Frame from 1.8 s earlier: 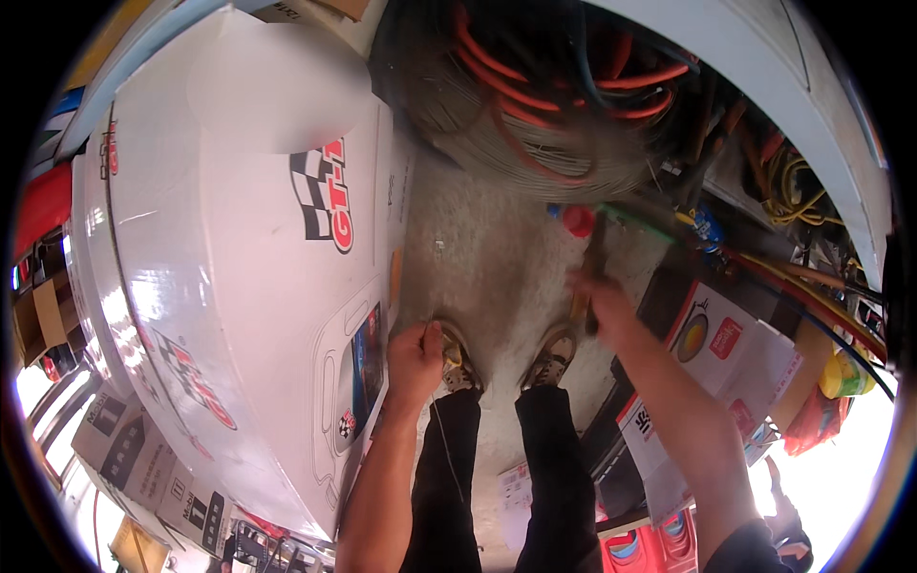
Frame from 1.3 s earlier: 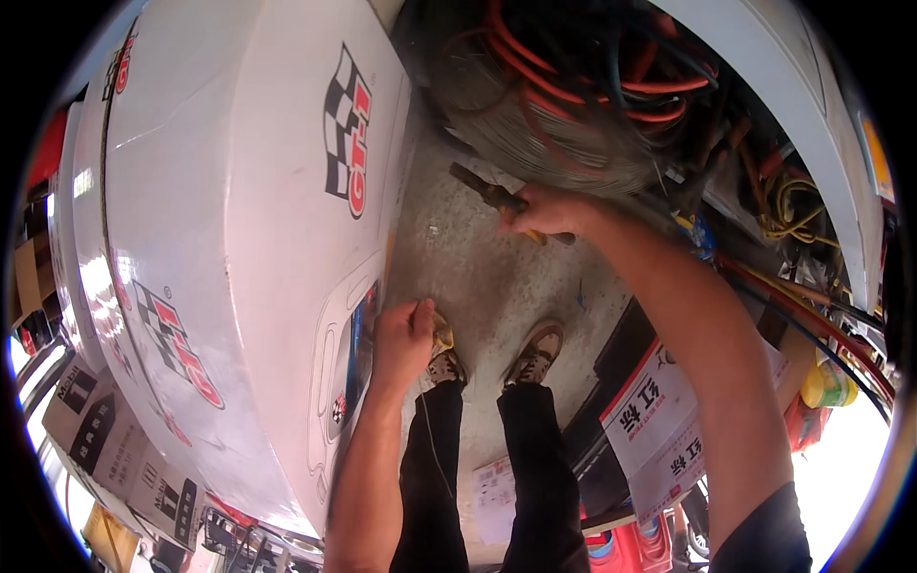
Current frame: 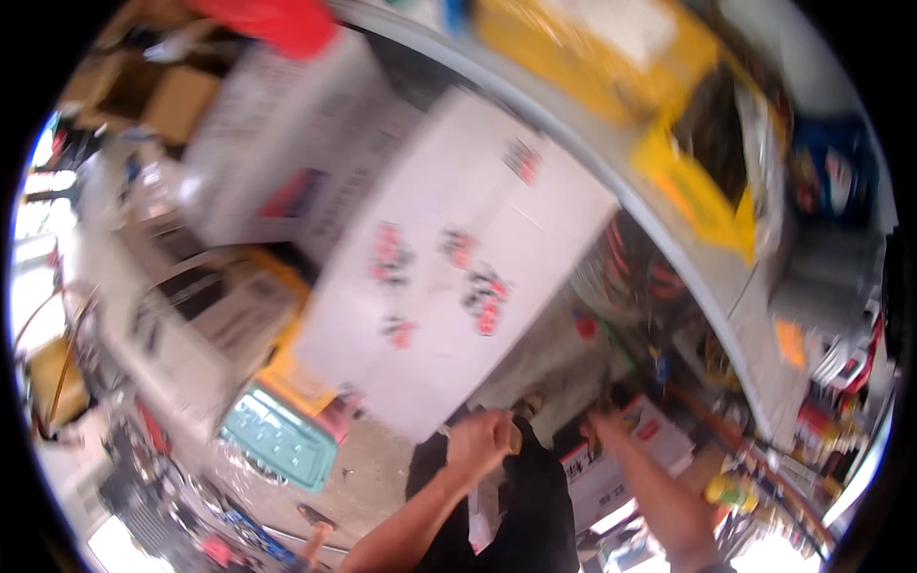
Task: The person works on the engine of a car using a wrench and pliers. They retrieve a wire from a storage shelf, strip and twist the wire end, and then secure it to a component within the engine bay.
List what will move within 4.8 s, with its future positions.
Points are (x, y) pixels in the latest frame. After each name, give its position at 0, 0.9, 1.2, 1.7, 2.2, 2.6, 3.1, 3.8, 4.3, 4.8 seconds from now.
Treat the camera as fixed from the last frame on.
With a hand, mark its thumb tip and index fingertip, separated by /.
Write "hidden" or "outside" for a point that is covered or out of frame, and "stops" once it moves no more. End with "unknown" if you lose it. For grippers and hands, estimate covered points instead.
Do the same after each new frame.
yellow-handled pliers: (599, 423) outside outside outside outside outside outside outside outside outside
dirty work glove and rag bunch: (512, 438) outside outside outside outside outside outside outside outside outside
left hand: (507, 415)/(500, 424) outside outside outside outside outside outside outside outside outside
right hand: (588, 407)/(585, 413) outside outside outside outside outside outside outside outside outside

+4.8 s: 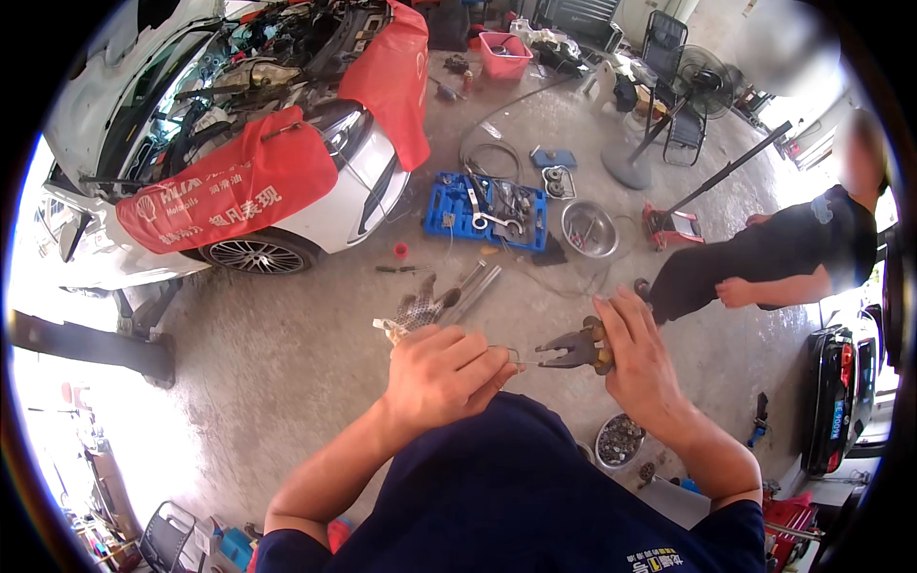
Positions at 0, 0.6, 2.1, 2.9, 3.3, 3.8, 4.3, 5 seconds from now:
yellow-handled pliers: (587, 348) (574, 355) (452, 343) (380, 172) (283, 118) (222, 116) (203, 127) (202, 160)
length of thin metal wire: (504, 348) (487, 338) hidden hidden hidden (182, 161) (170, 164) (154, 169)
dirty work glove and rag bunch: (418, 315) (409, 325) (392, 424) (221, 143) (225, 140) (220, 149) stops
left hand: (506, 365)/(496, 364) (497, 358)/(489, 361) (402, 362)/(408, 356) (205, 129)/(208, 141) (239, 141)/(237, 135) (203, 128)/(218, 124) (193, 127)/(195, 121) (181, 141)/(182, 144)
right hand: (618, 356)/(601, 300) (618, 357)/(601, 313) (428, 362)/(425, 365) (373, 163)/(372, 167) (278, 114)/(278, 120) (210, 125)/(213, 127) (196, 133)/(197, 134) (198, 167)/(212, 146)

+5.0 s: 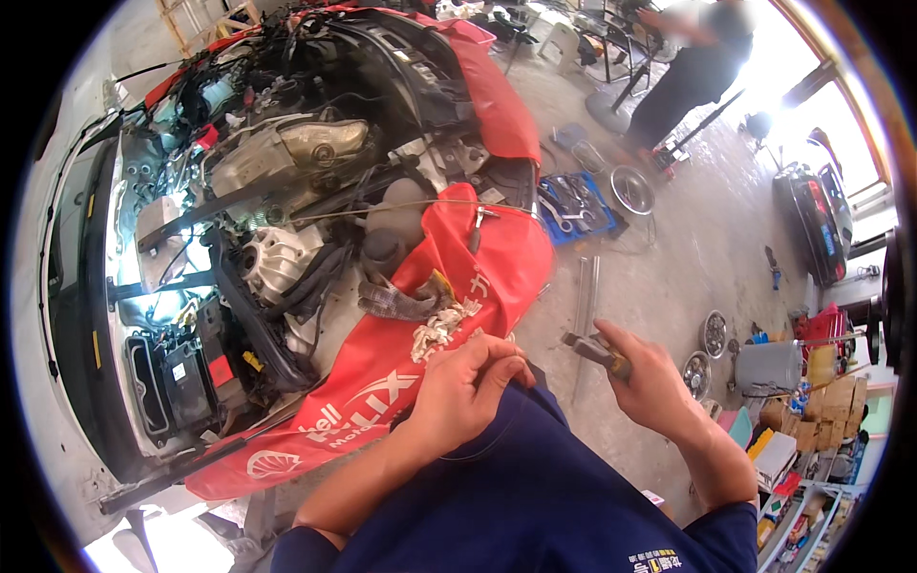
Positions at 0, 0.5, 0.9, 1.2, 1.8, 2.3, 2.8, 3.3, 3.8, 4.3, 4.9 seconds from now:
yellow-handled pliers: (605, 357) (594, 384) (604, 384) (600, 384) (588, 383) (588, 370) (573, 416) (564, 384) (575, 348) (585, 354) (587, 353)
length of thin metal wire: (480, 450) (515, 419) (543, 393) (538, 399) (444, 459) (509, 396) (399, 323) (499, 367) (484, 392) (498, 398) (505, 398)
left hand: (513, 357)/(518, 359) (533, 396)/(512, 384) (531, 401)/(529, 386) (521, 411)/(522, 390) (519, 388)/(521, 402) (507, 379)/(507, 402) (506, 403)/(491, 390) (492, 343)/(487, 359) (505, 340)/(507, 376) (519, 352)/(517, 383) (521, 358)/(519, 391)
right hand: (616, 370)/(601, 325) (632, 388)/(618, 336) (647, 377)/(645, 346) (644, 371)/(646, 356) (625, 354)/(635, 349) (627, 339)/(634, 332) (578, 446)/(589, 427) (561, 411)/(550, 374) (595, 345)/(590, 299) (601, 342)/(604, 303) (604, 333)/(607, 298)

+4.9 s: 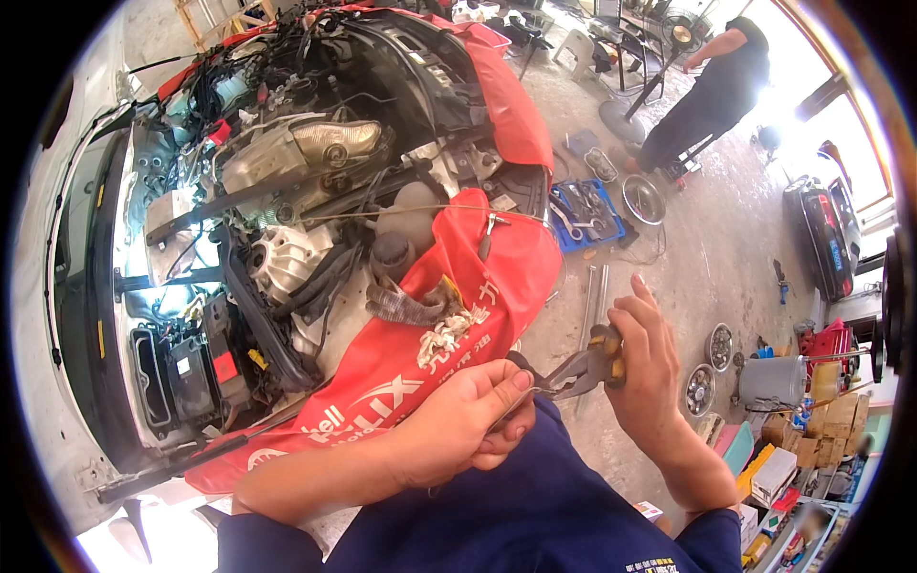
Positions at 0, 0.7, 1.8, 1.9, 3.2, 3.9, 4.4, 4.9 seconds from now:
yellow-handled pliers: (593, 365) (570, 391) (573, 404) (574, 404) (578, 418) (562, 459) (570, 362) (542, 355)
length of thin metal wire: (509, 408) (539, 415) hidden hidden (456, 359) (503, 258) (410, 312) (487, 351)
left hand: (527, 370)/(523, 402) (529, 385)/(530, 414) (551, 401)/(542, 428) (550, 399)/(543, 426) (530, 402)/(517, 404) (514, 430)/(503, 412) (499, 346)/(498, 339) (489, 371)/(493, 350)
right hand: (611, 346)/(615, 311) (569, 378)/(576, 346) (563, 378)/(578, 348) (562, 378)/(577, 348) (559, 429)/(569, 413) (561, 500)/(572, 502) (546, 392)/(546, 368) (548, 367)/(560, 320)

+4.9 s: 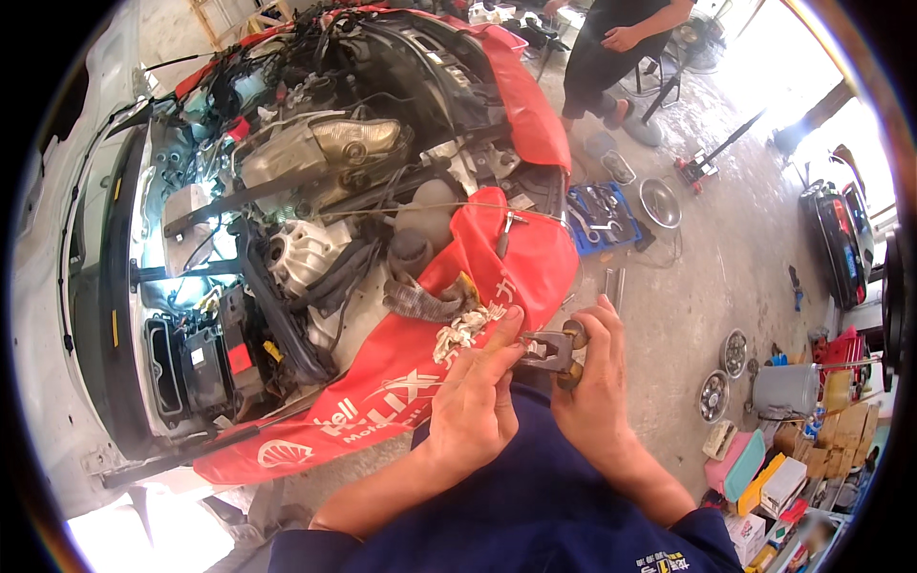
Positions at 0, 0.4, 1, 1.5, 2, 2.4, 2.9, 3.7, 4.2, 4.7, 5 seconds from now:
yellow-handled pliers: (559, 351) (558, 352) (561, 343) (563, 355) (581, 369) (609, 343) (589, 364) (578, 375) (566, 445) (559, 465) (575, 427)
length of thin metal wire: (504, 344) (502, 365) (424, 339) (526, 341) (524, 421) (533, 421) (523, 422) (516, 420) (498, 458) (491, 453) (534, 403)
left hand: (506, 364)/(511, 342) (502, 369)/(474, 321) (506, 355)/(492, 300) (518, 351)/(518, 337) (490, 362)/(501, 347) (483, 357)/(487, 350) (482, 356)/(486, 351) (474, 355)/(479, 349) (487, 369)/(486, 354) (545, 323)/(565, 325) (561, 288)/(577, 271)
right hand: (565, 363)/(578, 316) (586, 363)/(580, 312) (594, 340)/(595, 314) (526, 365)/(535, 354) (544, 385)/(544, 375) (609, 354)/(607, 317) (599, 374)/(590, 338) (576, 386)/(572, 344) (545, 463)/(548, 442) (553, 514)/(551, 504) (572, 488)/(567, 479)

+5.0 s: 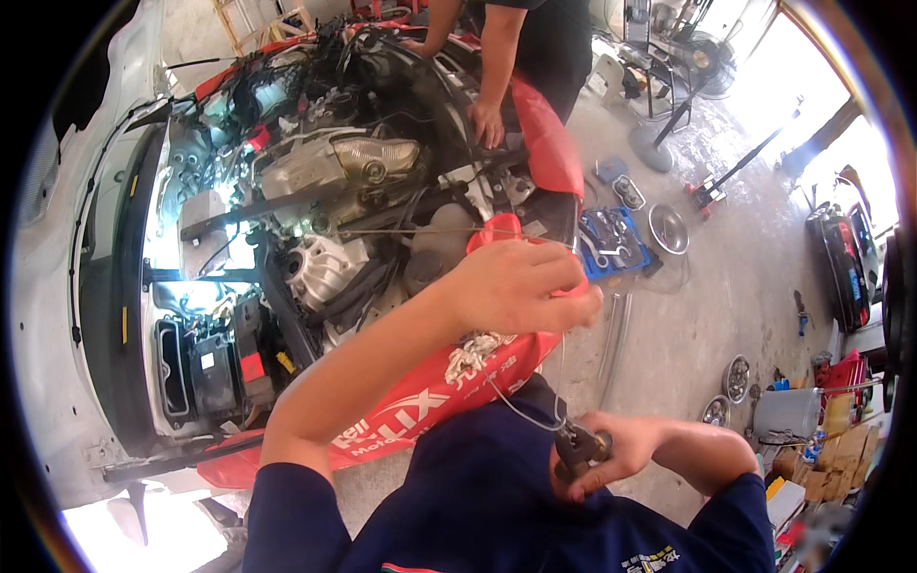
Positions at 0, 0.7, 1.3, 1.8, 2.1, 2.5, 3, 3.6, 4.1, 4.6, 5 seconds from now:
yellow-handled pliers: (580, 448) (554, 412) (547, 445) (546, 406) (502, 319) (490, 325) stops
length of thin metal wire: (545, 425) (567, 322) (564, 258) (451, 187) (410, 212) (464, 286) (502, 313) (584, 327) (629, 300) (752, 281) (741, 257)
left hand: (574, 320)/(590, 306) (565, 353)/(563, 374) (515, 326)/(546, 381) (405, 267)/(440, 308) (361, 301)/(396, 329) (423, 352)/(440, 383) (501, 455)/(483, 420) (526, 424)/(502, 404) (584, 381)/(571, 366) (722, 311)/(718, 313) (722, 271)/(717, 273)
right hand: (576, 504)/(571, 496) (556, 423)/(559, 407) (540, 496)/(541, 494) (534, 437)/(524, 429) (506, 342)/(509, 322) (482, 363)/(467, 361) (530, 362)/(518, 381) (582, 366)/(563, 379) (645, 349)/(628, 355) (752, 320)/(743, 318) (745, 286)/(739, 284)

